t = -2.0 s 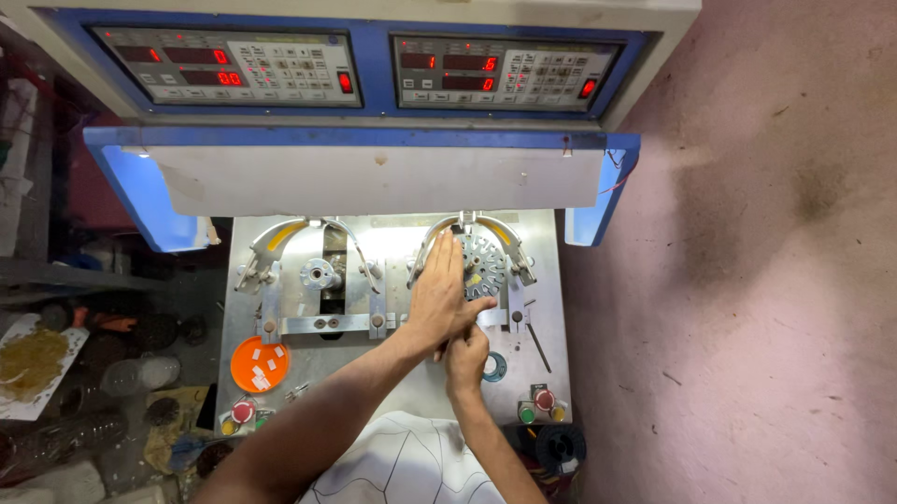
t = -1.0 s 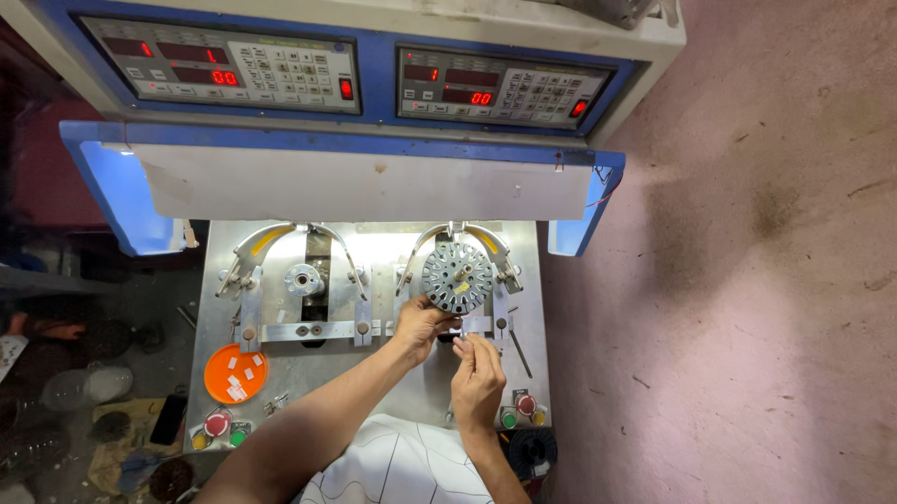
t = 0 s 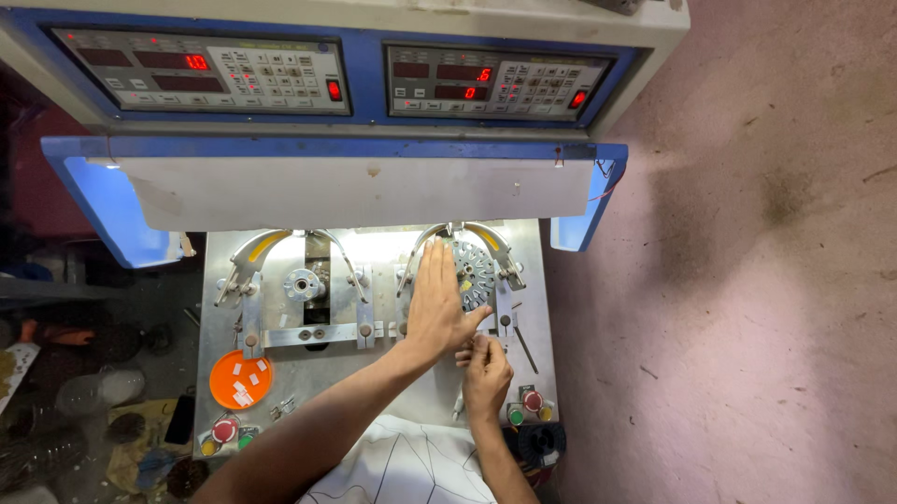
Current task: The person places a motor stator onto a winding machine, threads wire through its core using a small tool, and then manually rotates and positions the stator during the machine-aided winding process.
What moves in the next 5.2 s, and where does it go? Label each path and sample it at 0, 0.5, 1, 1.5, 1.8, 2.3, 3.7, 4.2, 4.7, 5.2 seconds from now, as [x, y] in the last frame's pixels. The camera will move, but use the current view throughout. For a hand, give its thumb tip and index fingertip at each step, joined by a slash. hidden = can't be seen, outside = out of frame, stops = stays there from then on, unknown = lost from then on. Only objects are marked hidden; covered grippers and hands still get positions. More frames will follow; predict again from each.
small L-shaped hex key: hidden hidden [470, 363] [452, 356] [456, 350] [453, 345] [440, 388] stops
left hand: [486, 309]/[447, 248] [489, 305]/[449, 242] [450, 340]/[436, 315] [449, 316]/[453, 312] [449, 314]/[452, 309] [447, 310]/[452, 304] [480, 314]/[450, 260] stops
right hand: [480, 336]/[467, 344] [484, 329]/[474, 340] [489, 351]/[471, 358] [466, 344]/[460, 347] [464, 343]/[457, 348] [460, 345]/[453, 347] [456, 285]/[457, 269] [452, 283]/[453, 265] [457, 280]/[457, 264] [448, 289]/[452, 270]

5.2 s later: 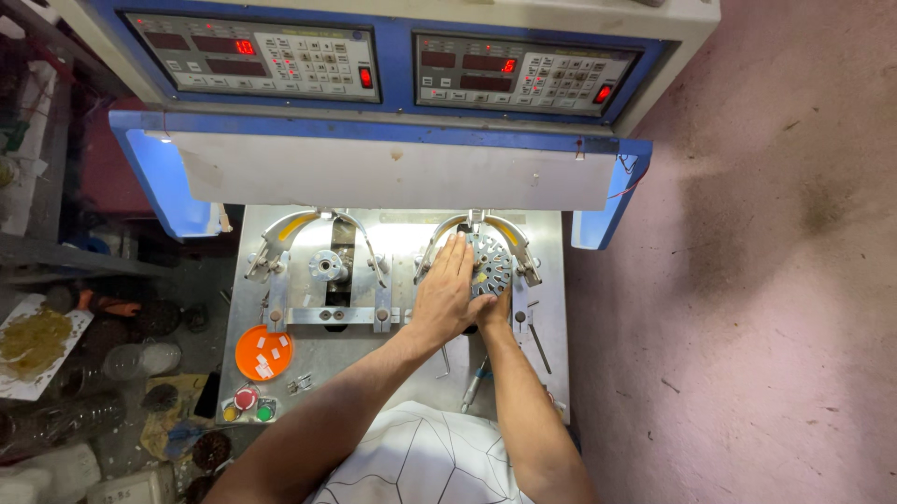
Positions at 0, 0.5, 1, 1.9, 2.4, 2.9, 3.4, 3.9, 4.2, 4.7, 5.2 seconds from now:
left hand: [491, 301]/[467, 245] [463, 245]/[441, 217] [450, 302]/[456, 305] [466, 380]/[465, 380] [496, 301]/[446, 250] [501, 290]/[451, 241] [493, 286]/[458, 249] [459, 314]/[467, 304] [462, 314]/[472, 312] [441, 327]/[451, 329] [426, 335]/[425, 336]
right hand: [466, 278]/[472, 261] [531, 408]/[538, 388] [529, 414]/[551, 387] [535, 400]/[545, 400] [528, 391]/[539, 387] [536, 411]/[537, 390] [533, 415]/[542, 393] [528, 414]/[539, 393] [530, 404]/[542, 389] [533, 399]/[541, 396] [444, 376]/[444, 368]

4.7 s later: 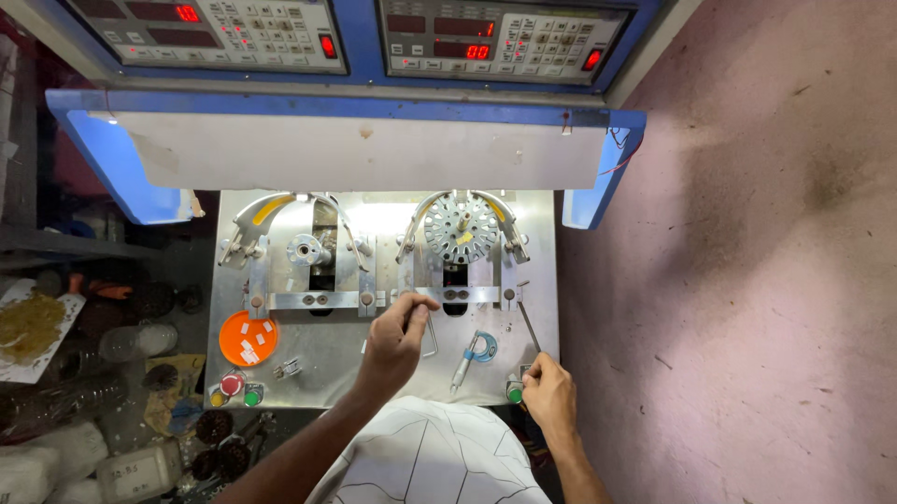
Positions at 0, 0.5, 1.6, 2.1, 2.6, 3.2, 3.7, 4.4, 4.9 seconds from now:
small L-shaped hex key: [432, 333] [426, 331] [485, 326] [479, 327] [465, 298] [478, 303] [466, 300] [464, 305] [459, 297]
left hand: [424, 307]/[434, 308] [414, 315]/[413, 315] [450, 264]/[443, 255] [452, 261]/[445, 252] [456, 254]/[451, 250] [455, 249]/[450, 244] [445, 246]/[441, 239] [447, 249]/[443, 241] [464, 259]/[457, 256]
right hand: [525, 373]/[534, 370] [433, 355]/[432, 348] [459, 310]/[465, 306] [462, 311]/[468, 313] [464, 299]/[454, 300] [470, 299]/[463, 305] [456, 296]/[452, 302] [462, 310]/[458, 310] [477, 284]/[474, 289]

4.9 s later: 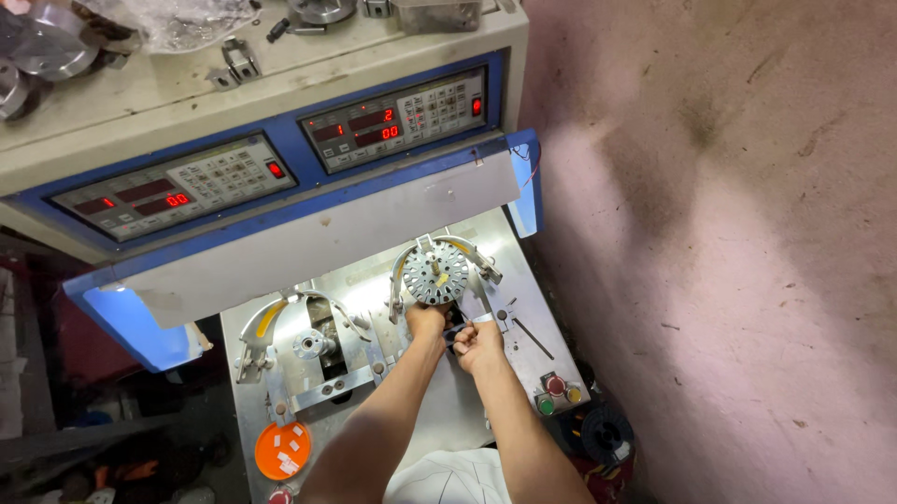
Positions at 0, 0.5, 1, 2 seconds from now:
small L-shaped hex key: [454, 330] [460, 328] [454, 322] [458, 387]
left hand: [448, 300]/[442, 300] [449, 299]/[439, 297] [448, 298]/[441, 296] [404, 322]/[411, 328]
right hand: [468, 316]/[467, 321] [465, 319]/[464, 337] [458, 325]/[455, 339] [459, 204]/[459, 185]

